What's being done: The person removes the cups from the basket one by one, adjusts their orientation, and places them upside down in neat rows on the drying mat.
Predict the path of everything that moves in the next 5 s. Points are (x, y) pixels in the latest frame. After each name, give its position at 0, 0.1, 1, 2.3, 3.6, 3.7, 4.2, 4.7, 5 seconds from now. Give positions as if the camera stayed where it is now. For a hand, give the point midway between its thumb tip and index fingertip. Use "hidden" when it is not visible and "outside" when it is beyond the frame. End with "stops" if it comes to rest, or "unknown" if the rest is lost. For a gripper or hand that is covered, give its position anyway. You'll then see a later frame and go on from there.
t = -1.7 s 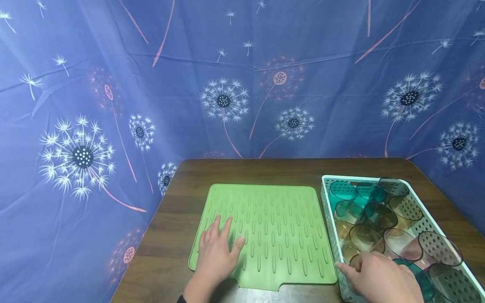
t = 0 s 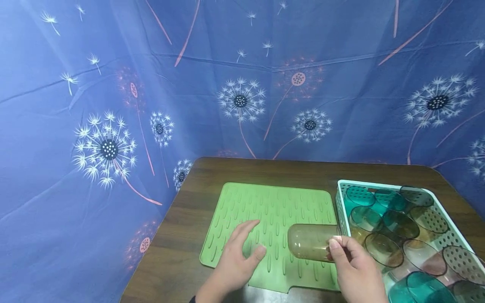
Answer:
translucent pink cup: (313, 242) (302, 246) (262, 227) (231, 185) stops
translucent amber cup: (379, 252) (379, 252) (379, 252) (379, 252) (379, 250) (375, 252) (361, 238) (305, 254) (297, 254)
left hand: (265, 236) (274, 243) (258, 220) (232, 180) (251, 211) (257, 219) (265, 217) (295, 253) (297, 255)
right hand: (334, 247) (325, 249) (314, 245) (371, 252) (374, 256) (380, 254) (375, 244) (325, 249) (314, 253)

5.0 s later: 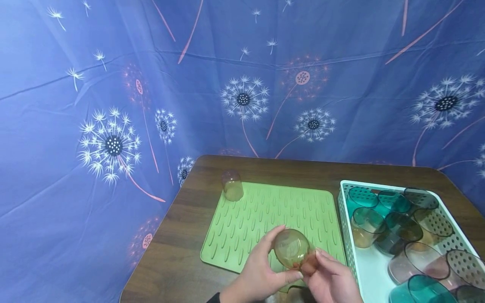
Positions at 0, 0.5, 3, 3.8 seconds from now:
translucent amber cup: (294, 250) (270, 213) (264, 189) (264, 189)
translucent teal cup: (419, 291) (419, 291) (387, 251) (306, 244)
left hand: (297, 253) (272, 210) (290, 233) (307, 239)
right hand: (313, 252) (311, 252) (410, 267) unknown

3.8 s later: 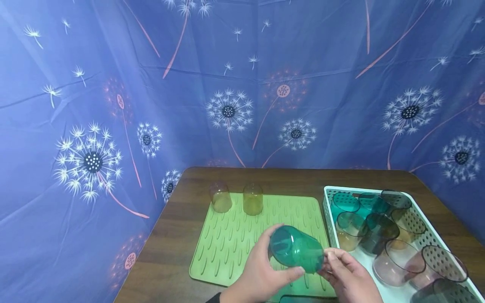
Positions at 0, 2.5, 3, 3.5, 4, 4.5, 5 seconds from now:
translucent teal cup: (296, 250) (279, 199) stops
dark smoky cup: (447, 293) hidden hidden (346, 248) (316, 246) (305, 209) (313, 201)
left hand: (296, 246) (306, 240) (322, 260) (322, 251) (322, 247) (310, 207) (314, 202)

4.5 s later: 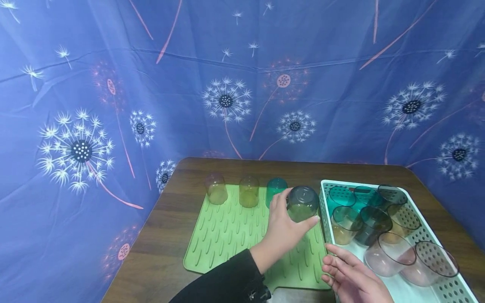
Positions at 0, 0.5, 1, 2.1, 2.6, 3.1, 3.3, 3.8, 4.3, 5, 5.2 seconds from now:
dark smoky cup: (302, 205) (310, 196) (308, 194) (304, 197) stops
translucent pink cup: (390, 254) (390, 254) (390, 254) (387, 255) (389, 249) (325, 252) (293, 254) (265, 230) (218, 207) (214, 207) (214, 208)
left hand: (308, 202) (311, 197) (307, 194) (289, 223) (278, 234) (298, 251) (300, 255) (271, 231) (219, 208) (214, 209) (214, 209)
right hand: (335, 257) (346, 269) (382, 264) (389, 260) (418, 258) unknown

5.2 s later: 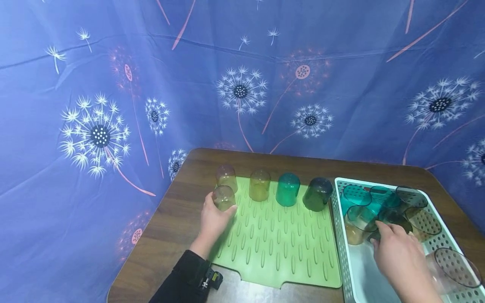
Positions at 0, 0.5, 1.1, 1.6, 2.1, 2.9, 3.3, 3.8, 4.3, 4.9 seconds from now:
translucent amber cup: (358, 225) (360, 228) (371, 230) (350, 228) (302, 241) (265, 213) (261, 201) stops
dark smoky cup: (392, 222) (392, 222) (392, 222) (392, 222) (392, 222) (392, 222) (392, 222) (392, 222) (392, 222) (379, 236)
left hand: (224, 200) (223, 199) (221, 201) (248, 208) (289, 236) (267, 210) (263, 199) stops
right hand: (381, 236) (370, 242) (386, 237) (377, 235) (321, 243) (335, 243) (347, 246) (369, 234) (389, 231) (390, 239)

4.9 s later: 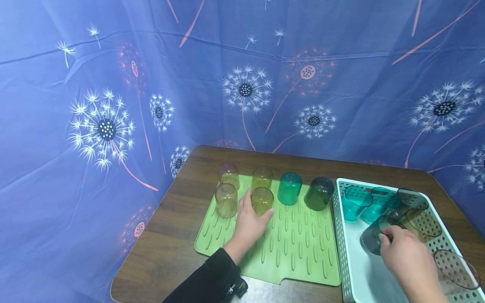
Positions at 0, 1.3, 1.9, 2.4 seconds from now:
dark smoky cup: (381, 234) (350, 219) (308, 226) (295, 214)
left hand: (262, 199) (297, 210) (315, 228) (304, 213)
right hand: (391, 240) (377, 229) (321, 238) (333, 240)

